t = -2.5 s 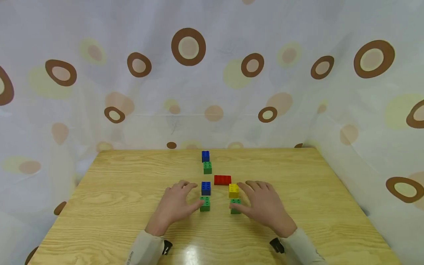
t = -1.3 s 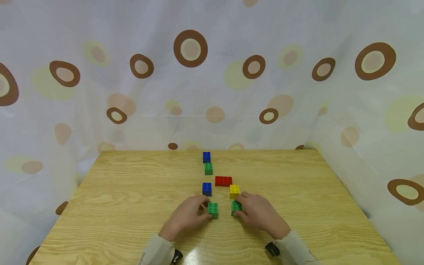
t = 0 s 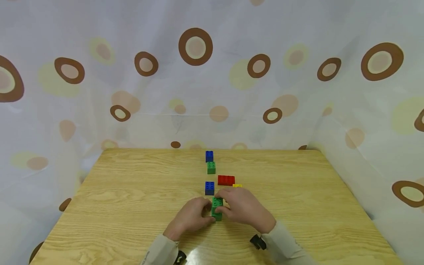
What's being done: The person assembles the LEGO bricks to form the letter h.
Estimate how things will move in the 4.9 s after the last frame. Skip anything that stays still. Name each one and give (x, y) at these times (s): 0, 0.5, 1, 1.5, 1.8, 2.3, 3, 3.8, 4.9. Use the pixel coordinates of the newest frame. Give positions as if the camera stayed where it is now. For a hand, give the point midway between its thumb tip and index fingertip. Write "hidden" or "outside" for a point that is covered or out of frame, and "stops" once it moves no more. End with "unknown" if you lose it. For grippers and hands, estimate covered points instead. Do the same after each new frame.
green square LEGO brick: (217, 216) (218, 217) (218, 217) (217, 217) (218, 217) (217, 216) (217, 216) (170, 195) (169, 194)
green square LEGO brick: (217, 204) (217, 205) (217, 206) (217, 206) (217, 206) (217, 206) (217, 206) (169, 186) (167, 185)
left hand: (219, 211) (219, 212) (219, 213) (219, 213) (220, 213) (221, 210) (222, 209) (176, 187) (178, 176)
right hand: (221, 202) (220, 204) (220, 205) (220, 207) (220, 206) (220, 207) (219, 206) (240, 187) (239, 187)

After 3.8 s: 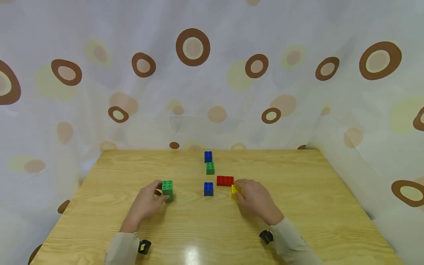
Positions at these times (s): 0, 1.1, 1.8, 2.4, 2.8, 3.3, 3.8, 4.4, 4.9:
blue square LEGO brick: (209, 189) (209, 189) (209, 189) (211, 194) (215, 207) (217, 209) stops
yellow square LEGO brick: (235, 191) (234, 192) (235, 192) (235, 195) (236, 205) (235, 208) (235, 208) (226, 199) (219, 199)
left hand: (175, 188) (177, 177) (214, 186) (216, 190) (220, 203) (222, 206) stops
right hand: (239, 187) (238, 188) (239, 188) (239, 191) (239, 202) (238, 205) (238, 205) (229, 197) (223, 196)

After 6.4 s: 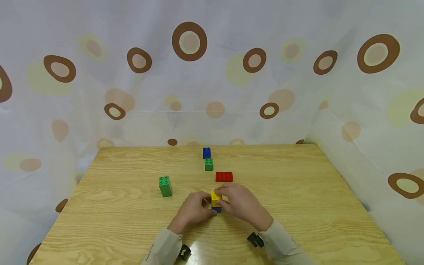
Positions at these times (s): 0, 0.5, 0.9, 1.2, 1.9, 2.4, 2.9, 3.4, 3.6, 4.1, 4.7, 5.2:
green square LEGO brick: (166, 192) (166, 192) (166, 192) (166, 192) (168, 192) (170, 193) (182, 197) (201, 206) (208, 207) (212, 211) stops
green square LEGO brick: (164, 183) (164, 183) (164, 183) (164, 183) (166, 183) (168, 183) (178, 186) (201, 194) (207, 196) (212, 200) stops
blue square LEGO brick: (217, 209) (217, 210) (217, 209) (217, 210) (216, 209) (216, 210) (221, 206) (234, 207) (235, 210) stops
yellow square LEGO brick: (216, 197) (216, 199) (216, 198) (216, 199) (216, 198) (216, 199) (223, 194) (236, 196) (237, 199) stops
left hand: (221, 205) (221, 205) (221, 205) (221, 205) (185, 179) (177, 180) (188, 182) (210, 190) (215, 193) (220, 197) stops
right hand: (220, 196) (221, 197) (221, 198) (221, 198) (220, 198) (221, 198) (227, 193) (238, 196) stops

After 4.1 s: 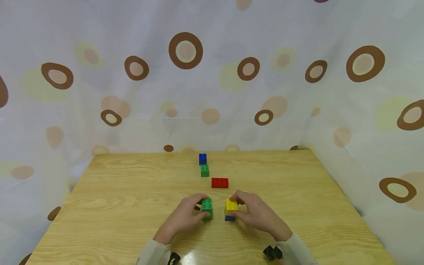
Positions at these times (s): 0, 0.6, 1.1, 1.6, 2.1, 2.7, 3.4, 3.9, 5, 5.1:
red rectangular LEGO brick: (220, 183) (220, 183) (220, 183) (220, 183) (220, 183) (219, 182) (219, 183) (218, 179) (219, 195) (221, 198)
right hand: (233, 205) (234, 205) (234, 204) (230, 194) (228, 172) (224, 180) (224, 182) (222, 178) (222, 193) (222, 196)

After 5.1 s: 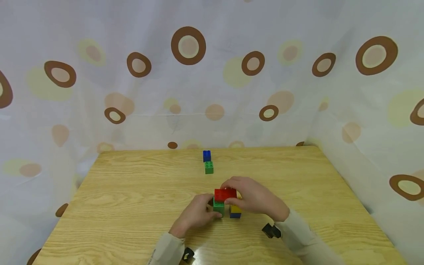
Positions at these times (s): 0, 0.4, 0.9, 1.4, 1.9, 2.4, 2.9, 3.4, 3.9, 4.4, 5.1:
right hand: (227, 194) (227, 197) (227, 199) (228, 200) (228, 201) (227, 201) (228, 201) (228, 201) (227, 200) (235, 204) (235, 205)

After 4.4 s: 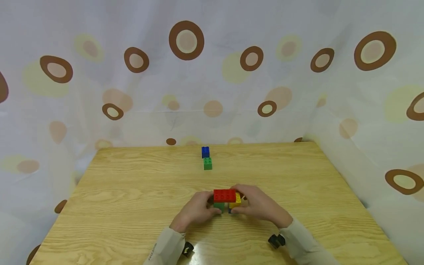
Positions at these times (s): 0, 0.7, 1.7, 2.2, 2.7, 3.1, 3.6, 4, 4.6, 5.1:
green square LEGO brick: (219, 210) (219, 208) (241, 201) (243, 206) stops
green square LEGO brick: (219, 205) (218, 204) (242, 196) (244, 201) stops
blue square LEGO brick: (232, 211) (231, 210) (254, 202) (256, 207) stops
yellow square LEGO brick: (237, 201) (235, 199) (260, 192) (262, 197) stops
red rectangular LEGO brick: (225, 196) (223, 194) (248, 187) (251, 192) (250, 192) (250, 192) (250, 192) (251, 192) stops
green square LEGO brick: (207, 163) (207, 163) (207, 163) (208, 162) (208, 163) (208, 164) (225, 162) (241, 170) (246, 184) (247, 184)
left hand: (227, 202) (227, 201) (213, 160) (215, 159) (214, 162) (215, 162) (232, 160) (247, 169) (252, 185) (252, 188)
right hand: (233, 199) (234, 200) (256, 192) (258, 197) stops

